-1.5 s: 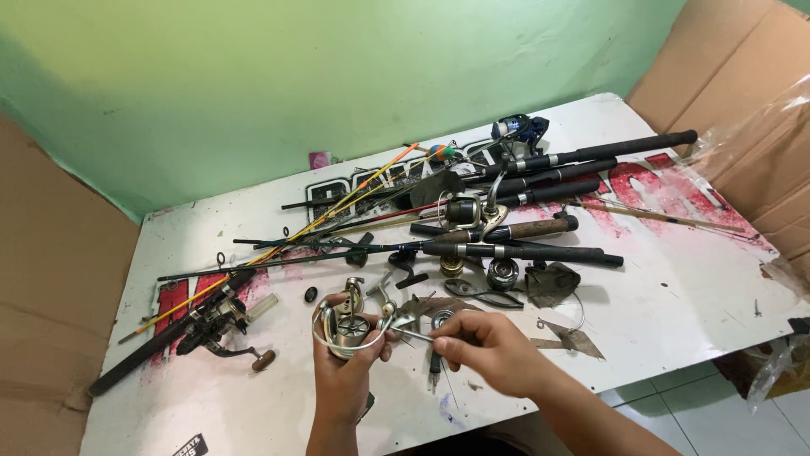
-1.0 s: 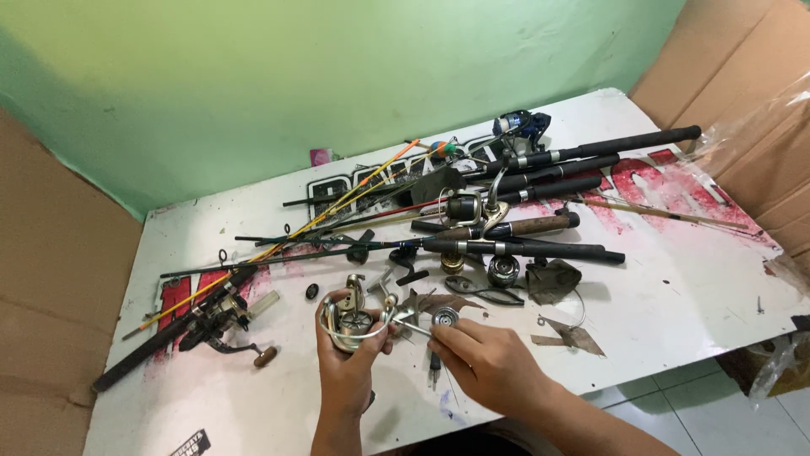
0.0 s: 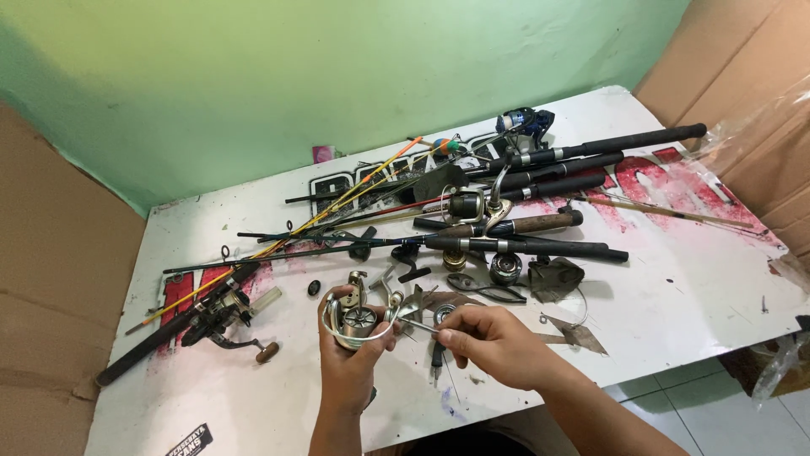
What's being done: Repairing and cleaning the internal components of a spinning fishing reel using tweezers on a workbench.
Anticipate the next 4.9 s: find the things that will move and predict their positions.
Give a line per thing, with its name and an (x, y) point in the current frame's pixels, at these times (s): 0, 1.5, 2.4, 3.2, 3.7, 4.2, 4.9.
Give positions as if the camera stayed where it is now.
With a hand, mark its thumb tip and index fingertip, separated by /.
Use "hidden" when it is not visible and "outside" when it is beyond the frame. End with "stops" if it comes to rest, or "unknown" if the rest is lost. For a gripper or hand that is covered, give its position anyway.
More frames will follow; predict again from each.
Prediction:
left hand: (385, 336)/(349, 287) (364, 314)/(344, 278) (373, 316)/(339, 282) (388, 339)/(351, 289) (388, 334)/(352, 288) (386, 329)/(350, 288) (382, 315)/(348, 287)
right hand: (444, 338)/(439, 345) (435, 332)/(425, 320) (436, 328)/(424, 321) (442, 350)/(442, 354) (441, 349)/(435, 335) (441, 339)/(436, 323) (439, 330)/(426, 315)

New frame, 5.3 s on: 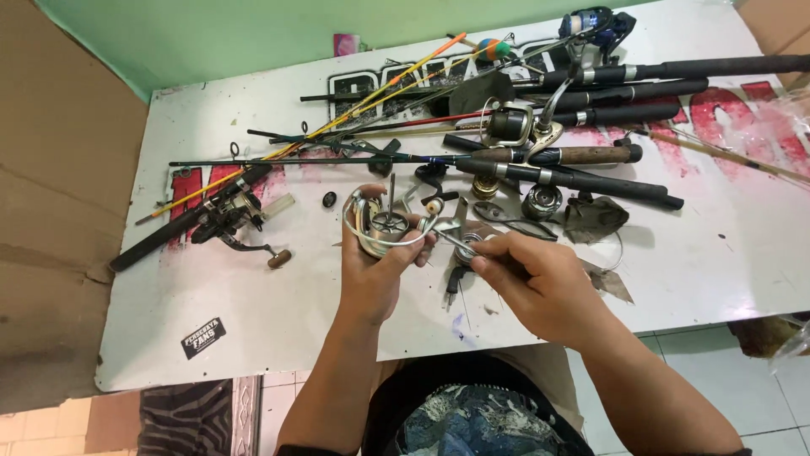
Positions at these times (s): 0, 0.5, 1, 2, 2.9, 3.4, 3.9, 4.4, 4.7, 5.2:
slim metal screwdriver: (472, 252) (485, 252) (514, 208) (485, 214) (473, 256) (468, 257) stops
left hand: (417, 236)/(375, 189) (388, 224)/(380, 184) (409, 240)/(386, 187) (404, 228)/(382, 182) (403, 228)/(367, 177) (411, 236)/(365, 175) (408, 237)/(374, 176) (404, 244)/(363, 180) (409, 240)/(372, 182) (413, 244)/(370, 180)
right hand: (482, 264)/(472, 257) (494, 271)/(480, 247) (499, 233)/(500, 220) (492, 235)/(490, 209) (486, 266)/(473, 256) (486, 256)/(469, 278) (471, 263)/(479, 258) (472, 263)/(462, 278) (470, 264)/(476, 257) (474, 264)/(460, 283)

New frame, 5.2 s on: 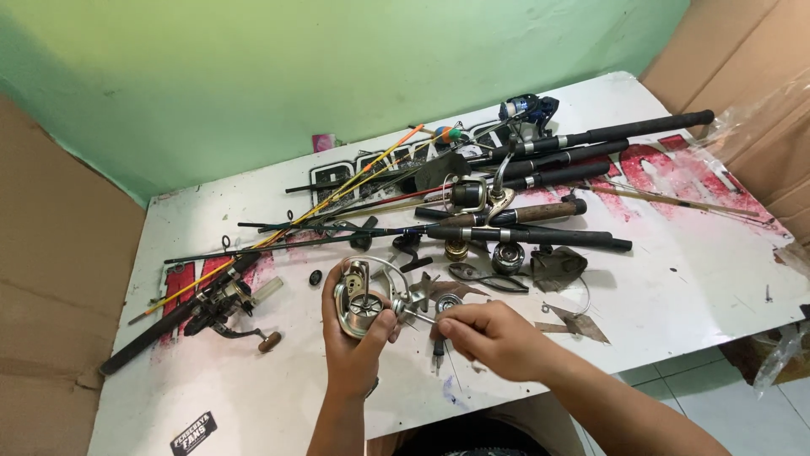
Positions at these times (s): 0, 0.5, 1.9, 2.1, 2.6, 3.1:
silver spinning reel without spool: (367, 307) (357, 302) (411, 336) (414, 329) (390, 321) (385, 315)
slim metal screwdriver: (434, 322) (443, 317) (472, 300) (473, 287) (452, 301) (463, 334)
left hand: (387, 315)/(344, 263) (363, 301)/(325, 262) (415, 386)/(390, 327) (407, 364)/(388, 317) (398, 346)/(383, 328) (401, 336)/(378, 320)
right hand: (443, 326)/(435, 347) (453, 339)/(428, 321) (438, 307)/(438, 306) (446, 299)/(443, 299) (428, 323)/(432, 290) (429, 342)/(422, 329)

